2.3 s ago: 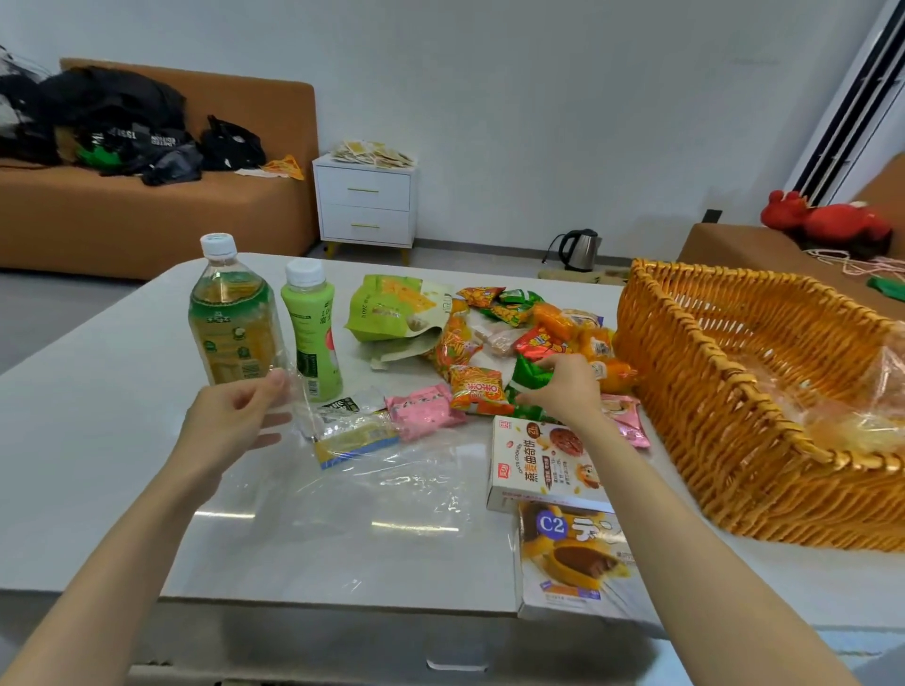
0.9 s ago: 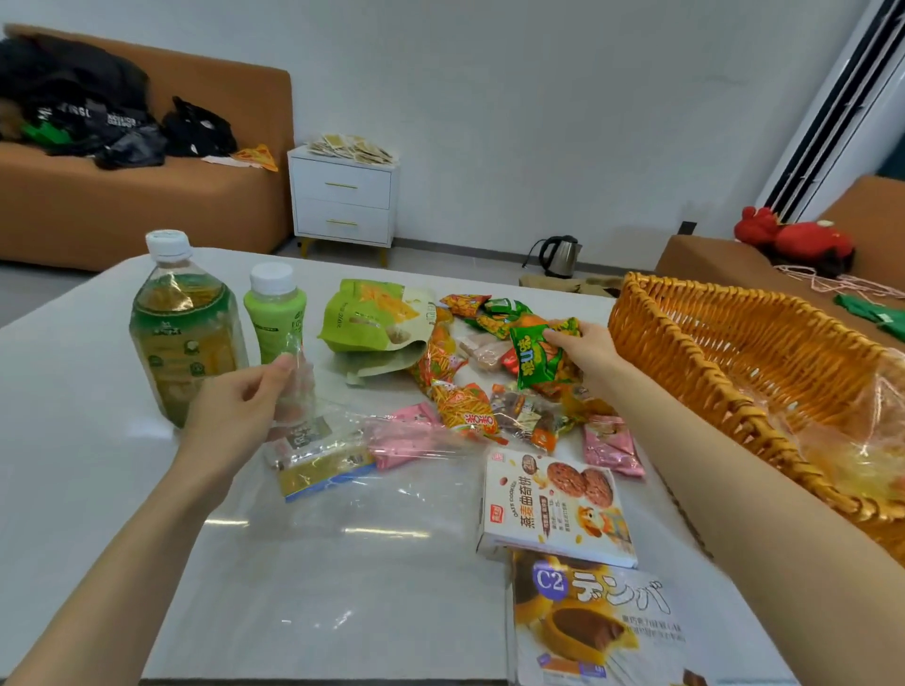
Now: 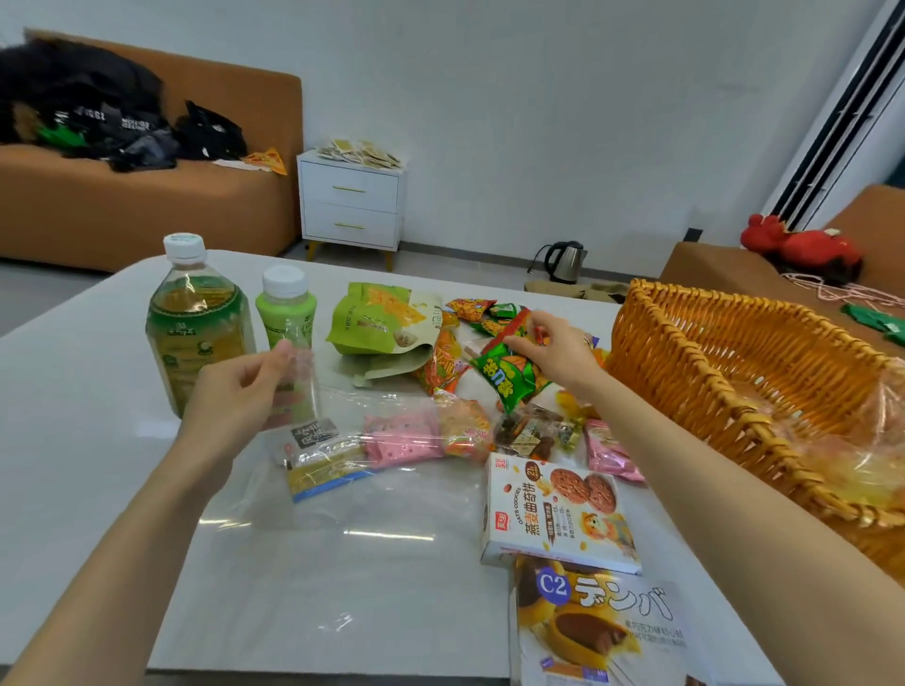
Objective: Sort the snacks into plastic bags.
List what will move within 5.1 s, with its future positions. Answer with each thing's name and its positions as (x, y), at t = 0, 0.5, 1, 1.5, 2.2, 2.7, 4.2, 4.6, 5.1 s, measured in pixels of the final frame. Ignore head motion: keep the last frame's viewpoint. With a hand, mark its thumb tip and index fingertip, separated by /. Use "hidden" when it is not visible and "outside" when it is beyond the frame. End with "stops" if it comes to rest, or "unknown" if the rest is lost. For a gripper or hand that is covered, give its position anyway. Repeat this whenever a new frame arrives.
clear plastic zip bag: (361, 488) (343, 496) (346, 498) (345, 491) (338, 487) (370, 473) (389, 393) (417, 403) (417, 476)
green snack packet: (512, 372) (555, 491) (560, 467) (552, 460) (561, 443) (478, 473) (393, 464) (436, 484) (450, 572)
red snack packet: (506, 339) (528, 475) (534, 494) (523, 496) (511, 467) hidden (373, 431) (393, 462) (406, 532)
left hand: (287, 339)/(310, 358) (253, 381)/(282, 399) (262, 406)/(291, 418) (250, 410)/(272, 415) (224, 393)/(246, 402) (296, 392)/(328, 391) (245, 416)/(286, 392) (308, 390)/(306, 364) (394, 460)/(400, 422)
right hand: (502, 336)/(533, 343) (553, 447)/(577, 473) (620, 465)/(614, 421) (550, 496)/(572, 474) (578, 496)/(574, 432) (500, 523)/(496, 469) (474, 415)/(467, 421) (489, 362)/(484, 363) (466, 425)/(448, 417)

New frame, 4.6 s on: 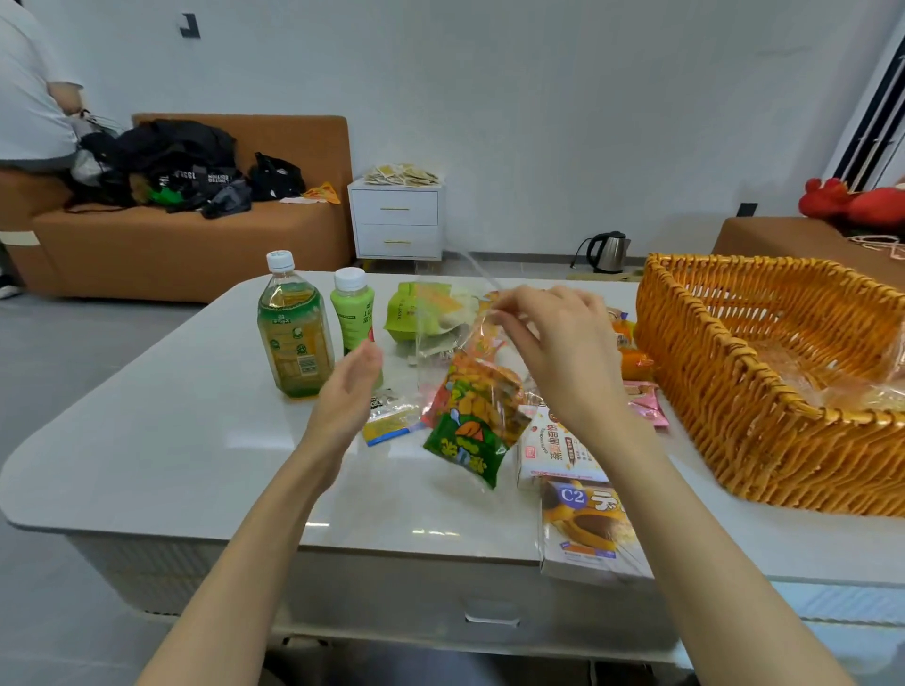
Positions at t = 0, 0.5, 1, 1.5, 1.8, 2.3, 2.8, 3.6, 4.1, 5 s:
clear plastic zip bag: (460, 375) (463, 434) (438, 412) (435, 418) (454, 436) (449, 465) stops
green snack packet: (474, 421) (489, 487) (441, 447) (434, 459) (464, 470) (470, 480) stops
red snack packet: (440, 405) (453, 456) (402, 420) (403, 432) (420, 458) (420, 487) stops
green snack packet: (544, 300) (544, 300) (544, 300) (544, 300) (544, 300) (544, 300) (544, 300) hidden hidden (530, 314)
large light green snack pouch: (424, 311) (424, 311) (424, 311) (424, 311) (424, 311) (424, 311) (417, 307) (399, 318) stops
left hand: (376, 343)/(373, 336) (437, 393)/(442, 373) (369, 351)/(389, 346) (370, 344)/(391, 334) (414, 347)/(383, 294) (505, 321)/(504, 293) (492, 324)/(482, 303) (456, 360)/(454, 310) (429, 354)/(440, 332) (429, 336)/(438, 324)
right hand: (495, 311)/(493, 315) (480, 352)/(468, 349) (492, 400)/(494, 383) (486, 411)/(475, 415) (529, 387)/(525, 368) (545, 314)/(545, 301) (511, 312)/(509, 285) (535, 318)/(530, 323) (530, 333)/(518, 294) (535, 313)/(520, 300)

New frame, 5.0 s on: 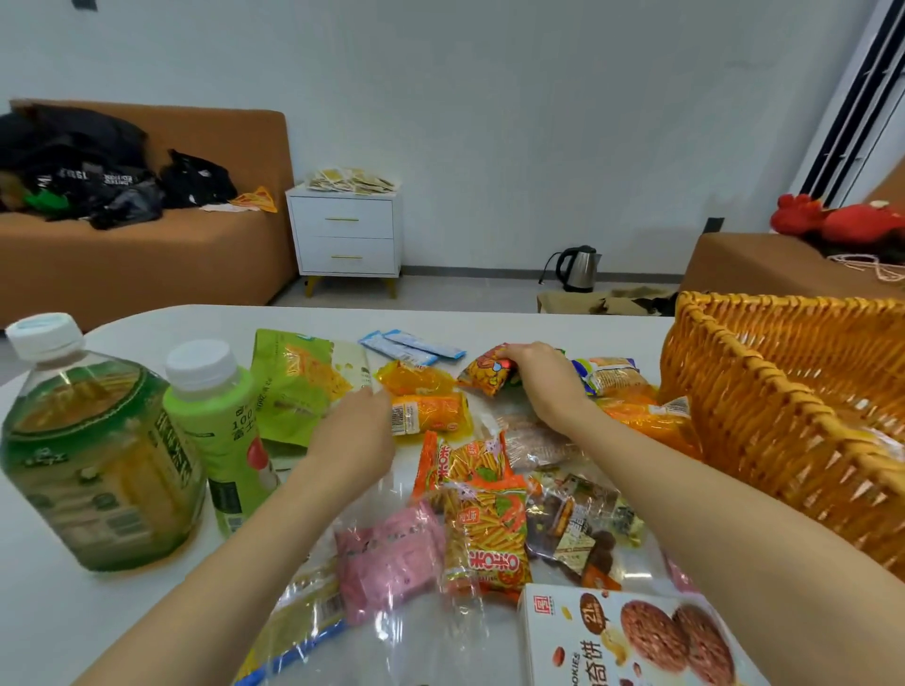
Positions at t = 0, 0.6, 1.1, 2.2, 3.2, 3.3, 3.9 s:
clear plastic zip bag: (389, 615) (389, 615) (389, 615) (389, 615) (389, 615) (389, 615) (355, 604)
red snack packet: (488, 371) (505, 302) (558, 632) (559, 645) outside outside hidden
green snack packet: (515, 371) (522, 341) hidden (651, 508) (610, 568) (577, 594) outside
left hand: (366, 422)/(381, 396) (439, 360)/(438, 308) (477, 577)/(469, 460) (522, 575)/(495, 566) (84, 651)/(50, 598) (19, 676)/outside (120, 649)/(183, 612)
right hand: (522, 370)/(500, 351) (559, 309)/(529, 285) (600, 547)/(543, 503) (669, 529)/(648, 477) (633, 566)/(590, 581) (597, 570)/(541, 595) outside

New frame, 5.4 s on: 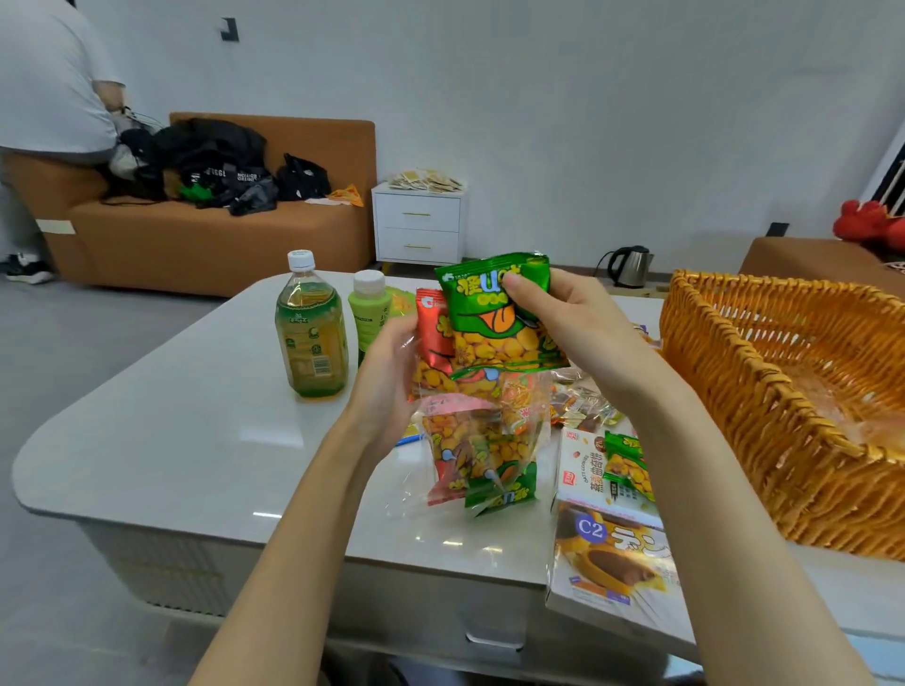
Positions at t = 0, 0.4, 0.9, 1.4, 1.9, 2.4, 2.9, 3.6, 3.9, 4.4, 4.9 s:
clear plastic zip bag: (478, 431) (483, 436) (476, 428) (469, 430) (471, 433) (462, 444) (470, 451) (430, 440) (425, 431) (423, 447) (429, 448)
green snack packet: (501, 474) (507, 494) (508, 496) (507, 477) (511, 483) (503, 499) (503, 502) (462, 502) (463, 496) hidden hidden
red snack packet: (450, 460) (445, 469) (438, 489) (431, 479) (424, 469) (417, 460) (400, 456) (377, 451) (368, 449) (356, 469) (363, 467)
red snack packet: (444, 347) (494, 446) (477, 463) (468, 484) (470, 483) (464, 475) (473, 469) (423, 480) (430, 485) (432, 505) (410, 519)
green snack packet: (501, 314) (501, 295) (467, 382) (452, 429) (465, 414) (457, 402) (467, 400) (426, 399) (459, 419) (450, 412) (450, 475)
left hand: (424, 317)/(460, 317) (438, 326)/(474, 320) (422, 322)/(455, 307) (421, 320)/(458, 299) (433, 318)/(469, 298) (434, 326)/(473, 308) (448, 373)/(463, 365) (401, 350)/(441, 336) (387, 338)/(425, 322) (386, 343)/(426, 331) (385, 344)/(422, 332)
right hand: (505, 275)/(485, 292) (517, 258)/(509, 242) (481, 349)/(491, 336) (473, 420)/(461, 412) (476, 463)/(483, 450) (480, 447)/(485, 464) (476, 441)/(470, 440) (422, 451)/(413, 456) (446, 398)/(448, 377) (446, 368)/(438, 379) (448, 433)/(439, 438)

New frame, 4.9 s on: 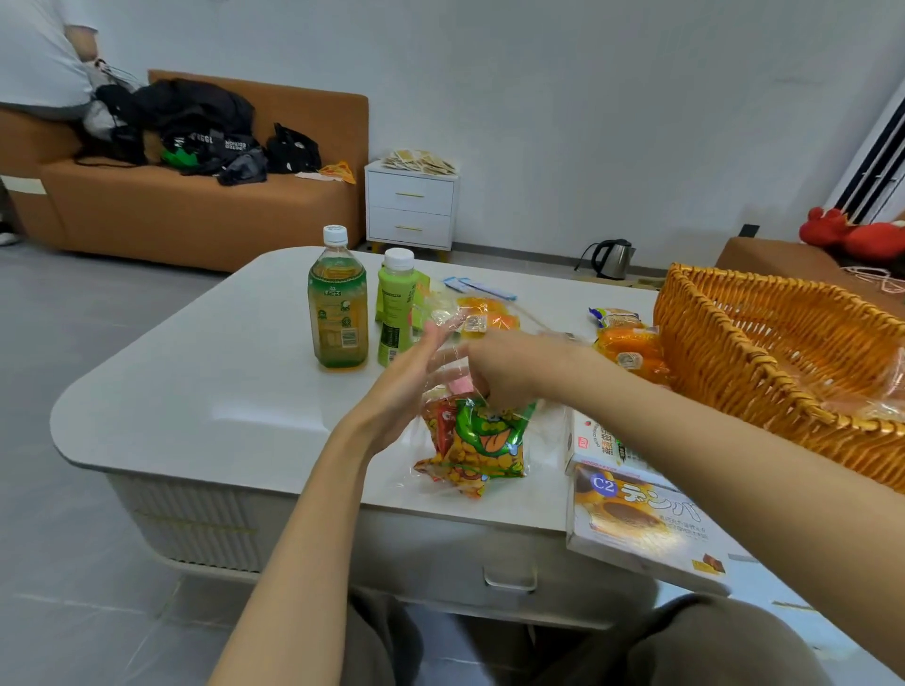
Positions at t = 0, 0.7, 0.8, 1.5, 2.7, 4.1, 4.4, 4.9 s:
clear plastic zip bag: (478, 410) (471, 423) (474, 413) (487, 422) (495, 356) (493, 383) (496, 377) (472, 386)
green snack packet: hidden (504, 476) (504, 477) (516, 477) (533, 414) (532, 443) (533, 437) (507, 442)
red snack packet: (452, 474) (431, 483) (434, 477) (462, 457) (469, 379) (469, 436) (466, 430) (443, 439)
green snack packet: (489, 436) (464, 448) (471, 436) (520, 390) (516, 313) (485, 380) (466, 363) (447, 367)
left hand: (434, 317)/(461, 309) (436, 311)/(473, 307) (417, 318)/(446, 324) (477, 441)/(473, 424) (501, 415)/(473, 357) (489, 385)/(456, 356) (488, 393)/(467, 360) (469, 380)/(456, 360)
right hand: (486, 400)/(481, 403) (451, 423)/(425, 406) (460, 409)/(461, 409) (508, 346)/(501, 353) (556, 352)/(537, 350) (531, 381)/(534, 372) (536, 360)/(529, 358) (642, 386)/(631, 362)

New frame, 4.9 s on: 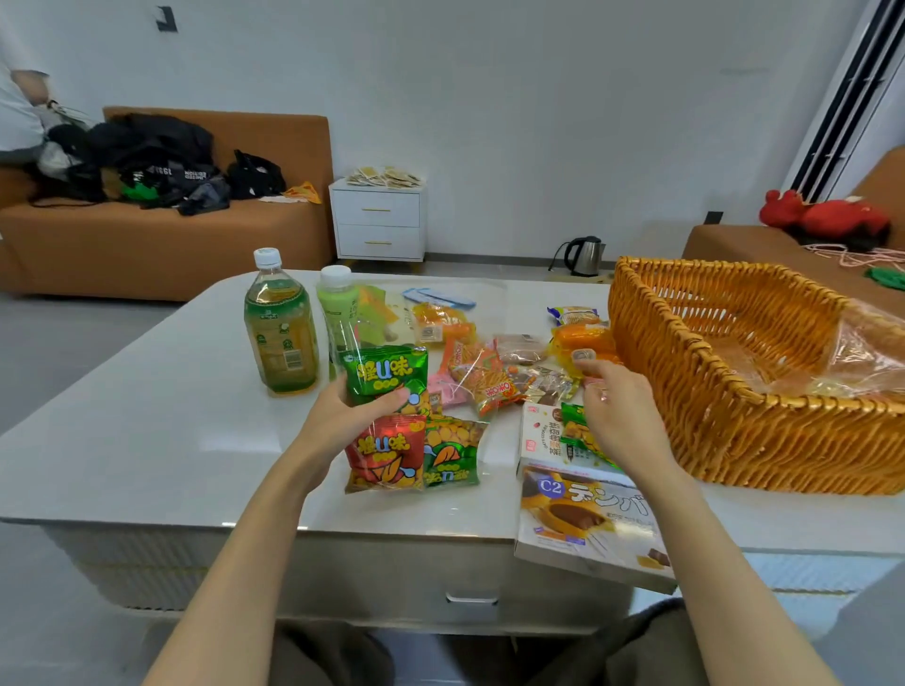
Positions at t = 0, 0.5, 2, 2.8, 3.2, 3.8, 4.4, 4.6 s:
clear plastic zip bag: (413, 396) (431, 396) (423, 408) (424, 404) (413, 391) (418, 426) (433, 436) (442, 437)
green snack packet: (452, 450) (469, 456) (464, 459) (456, 462) (460, 454) (453, 495) (466, 495) (474, 494)
red snack packet: (386, 453) (403, 462) (396, 465) (390, 465) (385, 457) (374, 491) (394, 482) (402, 483)
green snack packet: (386, 379) (415, 397) (416, 403) (409, 401) (392, 391) (391, 414) (419, 413) (426, 415)
green snack packet: (583, 434) (596, 443) (424, 313) (446, 383) (430, 370) (441, 400) (476, 403) (485, 403)
left hand: (408, 391)/(396, 371) (417, 370)/(388, 365) (384, 352)/(408, 347) (366, 342)/(401, 339) (339, 334)/(382, 336) (364, 353)/(388, 363) (385, 353)/(389, 348) (389, 352)/(395, 340)
right hand: (588, 381)/(577, 358) (569, 433)/(606, 412) (428, 292)/(425, 281) (452, 353)/(449, 356) (443, 341)/(476, 268) (465, 363)/(464, 379) (509, 358)/(483, 358) (515, 359)/(493, 350)

